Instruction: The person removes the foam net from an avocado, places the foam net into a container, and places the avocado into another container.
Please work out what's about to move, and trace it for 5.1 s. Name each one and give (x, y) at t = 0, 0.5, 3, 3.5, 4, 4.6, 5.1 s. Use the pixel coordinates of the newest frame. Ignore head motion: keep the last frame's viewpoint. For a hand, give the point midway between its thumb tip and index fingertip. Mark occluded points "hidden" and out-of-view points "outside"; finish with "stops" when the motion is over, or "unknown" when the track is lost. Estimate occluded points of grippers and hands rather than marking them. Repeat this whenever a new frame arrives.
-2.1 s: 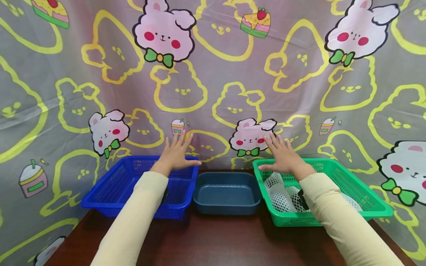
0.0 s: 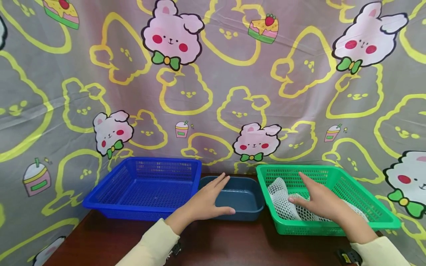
white foam net sleeve: (285, 205) (285, 205) (277, 201) (278, 199) (282, 194) (282, 188) (281, 186)
dark green avocado: (286, 207) (286, 207) (278, 202) (279, 201) (283, 196) (284, 191) (283, 189)
left hand: (232, 193) (250, 200) (274, 212) (274, 212) (273, 213) (273, 215) (266, 215)
right hand: (294, 186) (290, 195) (283, 211) (283, 205) (287, 199) (286, 193) (283, 191)

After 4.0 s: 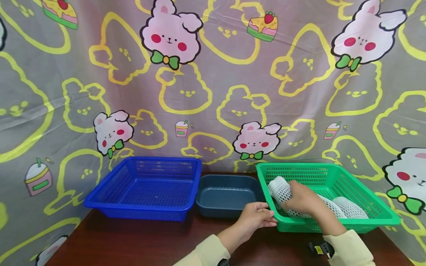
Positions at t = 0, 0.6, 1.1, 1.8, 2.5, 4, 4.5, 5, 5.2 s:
white foam net sleeve: (282, 192) (282, 186) (281, 184) (268, 189) (251, 206) (233, 237) stops
dark green avocado: (283, 194) (283, 189) (283, 187) (270, 192) (254, 208) (236, 238) stops
left hand: (273, 210) (272, 213) (266, 213) (246, 215) (224, 217) (214, 236) (217, 234) (219, 236) (220, 239)
right hand: (287, 197) (285, 191) (282, 189) (268, 192) (251, 209) (235, 241) (235, 239) (238, 236) (241, 235)

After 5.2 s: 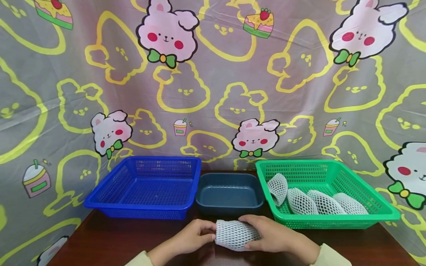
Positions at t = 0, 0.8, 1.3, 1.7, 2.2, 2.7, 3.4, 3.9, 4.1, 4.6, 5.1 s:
white foam net sleeve: (236, 235) (238, 235) (238, 235) (238, 235) (238, 235) (238, 236) (237, 236) (237, 236) (237, 237) (237, 237) (242, 227)
dark green avocado: (237, 236) (238, 236) (238, 236) (236, 236) (235, 236) (230, 235) (218, 233) (216, 233) (216, 233) (214, 234) (209, 232)
left hand: (219, 237) (225, 230) (227, 235) (232, 235) (233, 238) (225, 239) (218, 234) (217, 235) (218, 235) (215, 235) (208, 232)
right hand: (241, 233) (244, 236) (243, 236) (243, 237) (243, 238) (245, 239) (247, 238) (240, 236) (240, 238) (242, 239) (247, 227)

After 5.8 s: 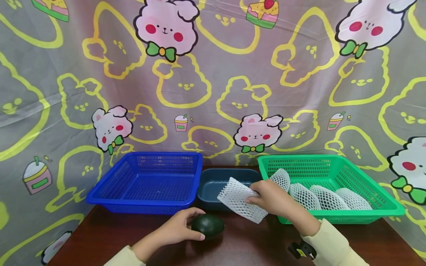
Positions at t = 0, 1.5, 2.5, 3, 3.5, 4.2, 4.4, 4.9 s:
white foam net sleeve: (241, 199) (217, 182) (212, 187) (212, 188) (214, 188) (217, 186) stops
dark green avocado: (208, 226) (207, 229) (206, 228) (206, 229) (206, 227) (202, 219) (199, 215) (183, 197)
left hand: (205, 227) (204, 229) (204, 229) (204, 229) (204, 227) (199, 219) (195, 215) (179, 198)
right hand: (247, 202) (218, 185) (216, 191) (215, 193) (216, 189) (206, 183) (200, 188) (194, 196)

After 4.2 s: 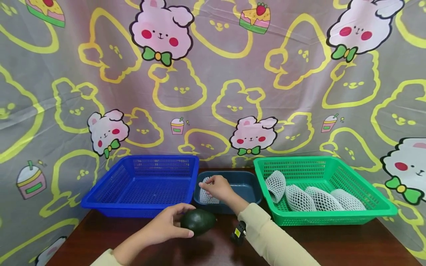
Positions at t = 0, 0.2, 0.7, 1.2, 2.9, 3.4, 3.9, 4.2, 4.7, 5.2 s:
dark green avocado: (198, 221) (195, 217) (178, 199) (161, 187) hidden hidden (127, 193) stops
left hand: (195, 222) (190, 217) (175, 200) (157, 188) unknown
right hand: (202, 185) (196, 191) (190, 199) (185, 197) (187, 198) (187, 197) (187, 198) (187, 197) (187, 197) (191, 194)

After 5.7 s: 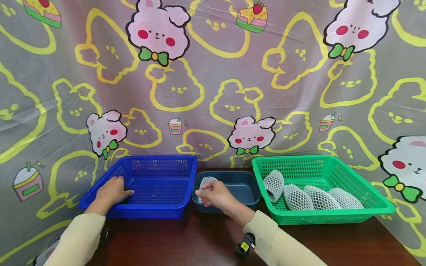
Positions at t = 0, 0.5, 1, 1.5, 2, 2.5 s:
left hand: (126, 187) (139, 184) (161, 180) (188, 184) (216, 190) (246, 202)
right hand: (198, 192) (216, 188) (236, 184) (258, 182) (283, 179) (308, 178)

